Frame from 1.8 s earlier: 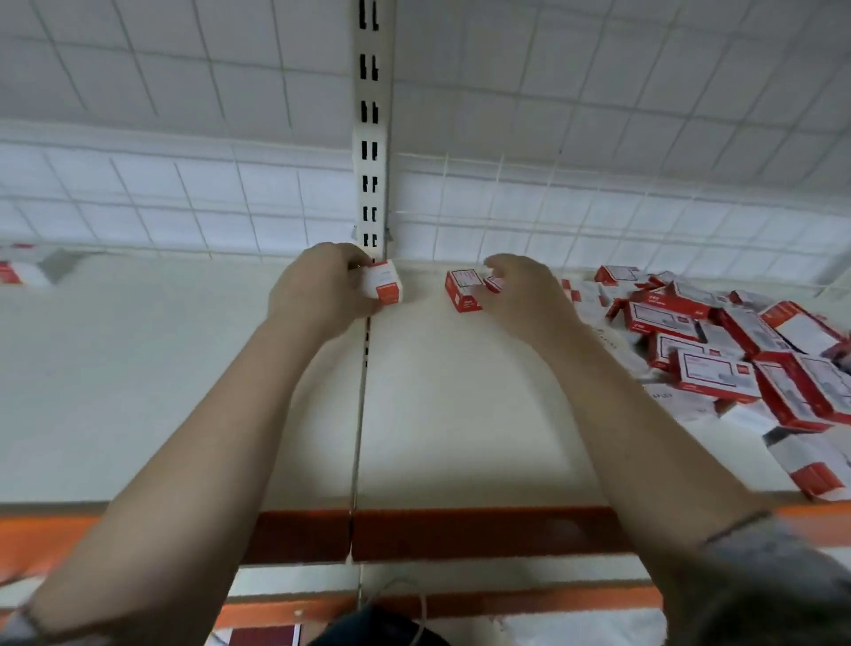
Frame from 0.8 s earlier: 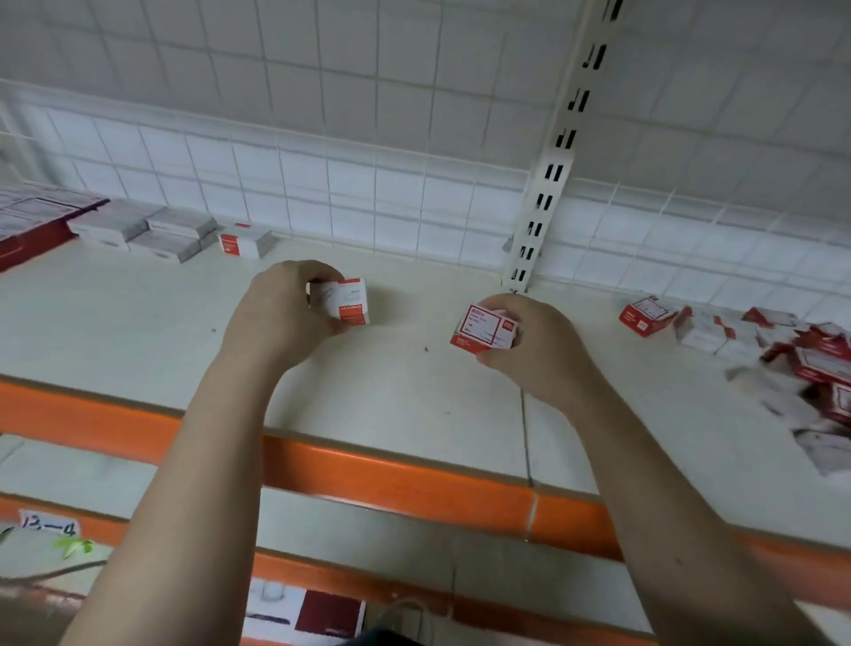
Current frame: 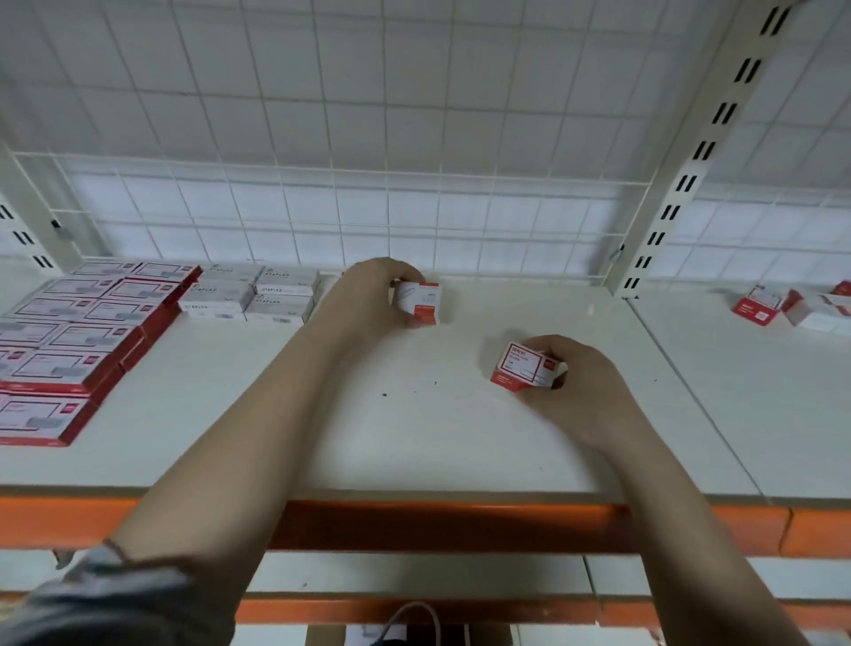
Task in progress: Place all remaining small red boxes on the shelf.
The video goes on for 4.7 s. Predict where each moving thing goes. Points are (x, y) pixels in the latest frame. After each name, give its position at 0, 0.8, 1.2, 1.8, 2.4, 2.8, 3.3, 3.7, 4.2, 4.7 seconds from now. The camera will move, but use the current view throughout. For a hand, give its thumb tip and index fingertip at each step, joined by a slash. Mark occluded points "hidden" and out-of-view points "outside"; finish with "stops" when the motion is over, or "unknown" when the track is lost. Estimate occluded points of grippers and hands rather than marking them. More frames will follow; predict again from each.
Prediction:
white and orange paper clip box: (419, 301) (400, 289) stops
small red box: (527, 369) (529, 367) (530, 334) (475, 292) stops
small red box: (758, 305) (758, 305) (758, 305) (758, 305) (758, 305) (758, 305) (758, 305) (773, 301) (758, 297) (738, 326)
white and orange paper clip box: (810, 310) (810, 310) (810, 310) (810, 310) (810, 310) (810, 310) (810, 310) (810, 310) (817, 311) (775, 307)
left hand: (429, 321)/(426, 284) (387, 306)/(394, 273) (393, 293)/(393, 260) (382, 334)/(394, 316) (456, 322)/(467, 310) (626, 326)/(628, 316) (789, 319)/(766, 300) (796, 318)/(743, 293) (773, 314)/(751, 292) (752, 338)/(740, 310)
right hand: (519, 386)/(515, 349) (522, 381)/(518, 349) (528, 350)/(520, 320) (479, 303)/(469, 276) (600, 318)/(581, 303) (811, 356)/(783, 342) outside outside outside (790, 307)/(803, 299)

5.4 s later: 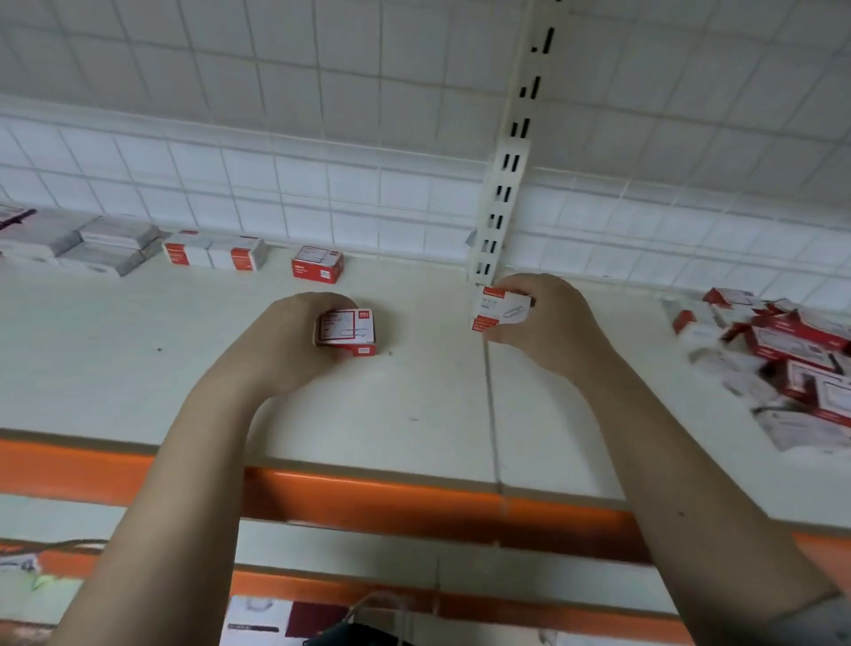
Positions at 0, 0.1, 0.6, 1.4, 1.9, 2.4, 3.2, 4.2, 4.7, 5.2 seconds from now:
small red box: (347, 332) (308, 329) (124, 328) (93, 316) (219, 271) (372, 255) (366, 273) stops
white and orange paper clip box: (501, 309) (457, 300) (242, 270) (191, 269) (186, 268) stops
white staples box: (731, 373) (731, 373) (731, 373) (731, 373) (731, 373) (731, 373) (731, 373) (725, 365) (774, 398) (827, 438)
left hand: (344, 344)/(360, 306) (310, 345)/(325, 306) (119, 346)/(150, 305) (88, 335)/(115, 298) (213, 289)/(234, 254) (370, 274)/(381, 242) (446, 283)/(462, 289) (660, 327)/(661, 323) (700, 324)/(684, 295) (699, 345)/(691, 328)
right hand: (482, 332)/(488, 286) (430, 323)/(441, 276) (200, 284)/(237, 248) (164, 276)/(200, 248) (368, 288)/(371, 283) (427, 327)/(429, 341) (581, 361)/(582, 350) (749, 388)/(733, 367) (763, 413)/(766, 377) (808, 448)/(807, 412)

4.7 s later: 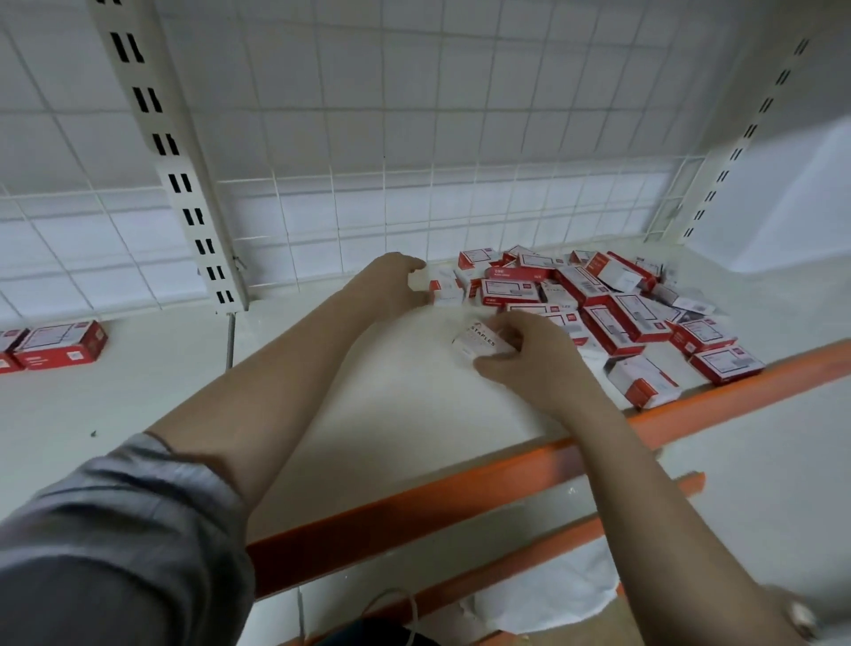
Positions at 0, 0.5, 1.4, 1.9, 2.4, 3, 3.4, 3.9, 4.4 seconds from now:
white and orange paper clip box: (444, 284) (436, 294) (49, 427) outside outside outside outside outside outside
white staples box: (481, 344) (516, 365) (224, 418) (11, 477) outside (4, 466) (1, 463) outside outside
left hand: (432, 293)/(422, 269) (442, 310)/(425, 298) (71, 450)/(21, 394) outside outside outside outside outside outside
right hand: (477, 360)/(479, 326) (508, 379)/(506, 347) (220, 447)/(204, 415) (3, 501)/(14, 458) outside (0, 493)/(1, 464) outside outside outside

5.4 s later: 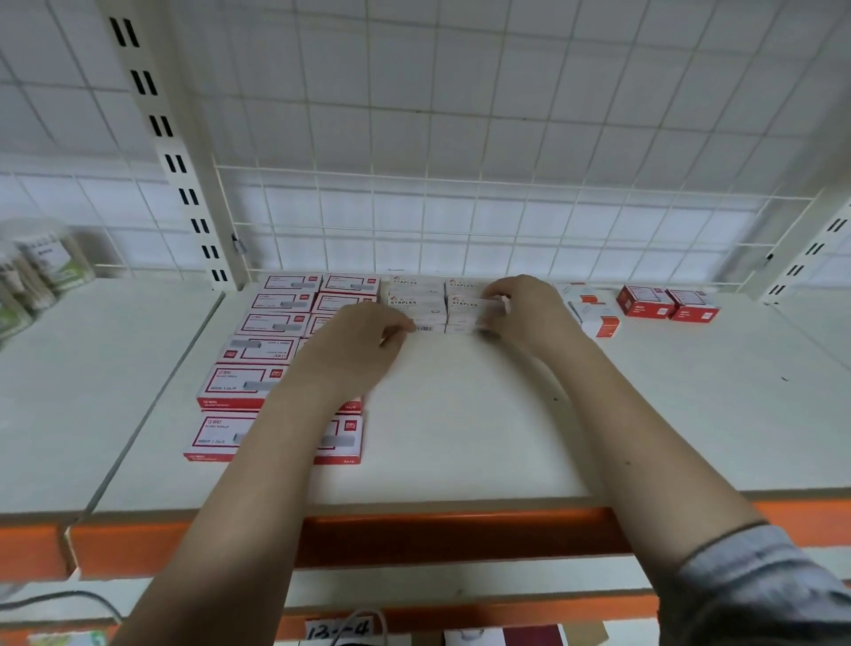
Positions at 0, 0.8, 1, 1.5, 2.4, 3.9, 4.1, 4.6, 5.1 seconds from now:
flat red and white staple box: outside outside outside outside outside outside outside (712, 491) (436, 443)
flat red and white staple box: hidden hidden hidden outside outside outside outside outside (633, 378)
left hand: (399, 323)/(418, 320) (627, 377)/(638, 374) (774, 413)/(780, 407) outside outside outside outside (713, 531)/(687, 459) (428, 475)/(411, 412)
right hand: (488, 316)/(483, 290) (849, 524)/(820, 487) outside outside outside outside outside outside (644, 392)/(627, 339)

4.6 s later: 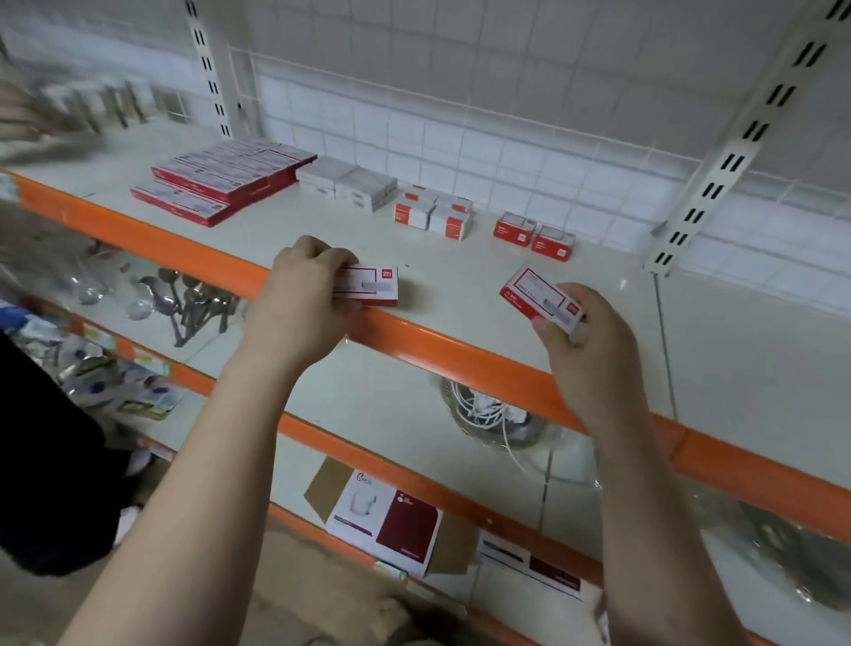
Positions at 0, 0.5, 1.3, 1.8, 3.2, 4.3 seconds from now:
flat red and white staple box: (366, 285) (227, 204) (158, 181) (152, 180) (155, 182) hidden
flat red and white staple box: (543, 300) (375, 216) (247, 190) (197, 187) (197, 197) hidden
left hand: (335, 293)/(351, 253) (210, 215)/(216, 179) (144, 189)/(171, 156) (142, 189)/(160, 155) (131, 142)/(170, 141) (546, 359)/(590, 373)
right hand: (537, 313)/(553, 283) (371, 223)/(389, 193) (243, 192)/(259, 170) (193, 190)/(212, 160) (218, 198)/(247, 187) (744, 634)/(731, 613)

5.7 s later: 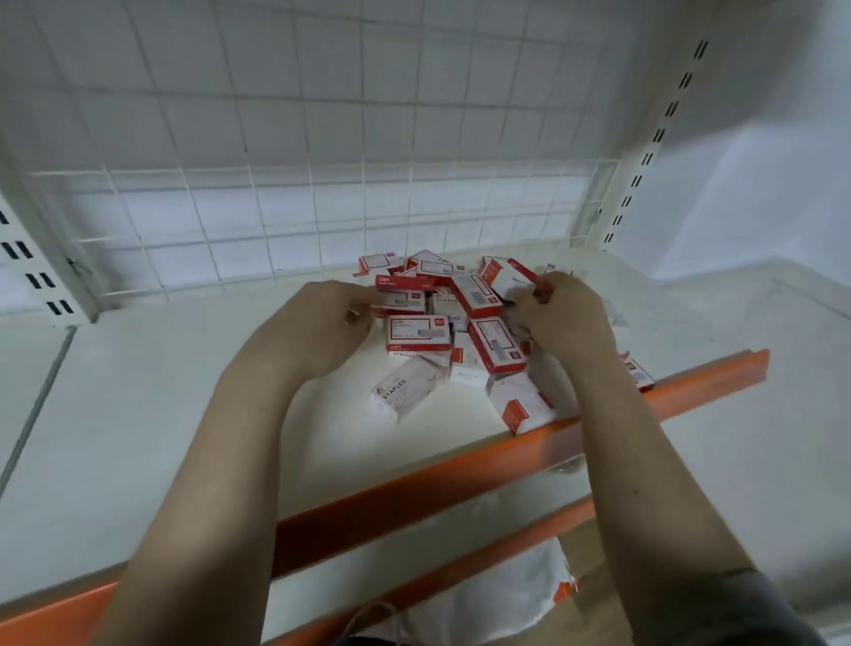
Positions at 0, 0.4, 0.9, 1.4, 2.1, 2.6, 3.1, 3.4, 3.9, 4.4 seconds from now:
flat red and white staple box: (406, 282) (406, 282) (415, 280) (392, 273) (199, 401) outside outside outside outside outside
white and orange paper clip box: (507, 278) (508, 275) (535, 291) (520, 318) (372, 527) outside outside outside outside outside
left hand: (366, 306)/(401, 294) (370, 296)/(393, 284) (413, 278)/(402, 282) (378, 286)/(383, 257) (177, 429)/(187, 368) outside outside outside unknown
right hand: (521, 287)/(527, 302) (506, 282)/(519, 302) (535, 302)/(549, 284) (517, 330)/(543, 301) (363, 553)/(391, 509) outside outside outside outside outside

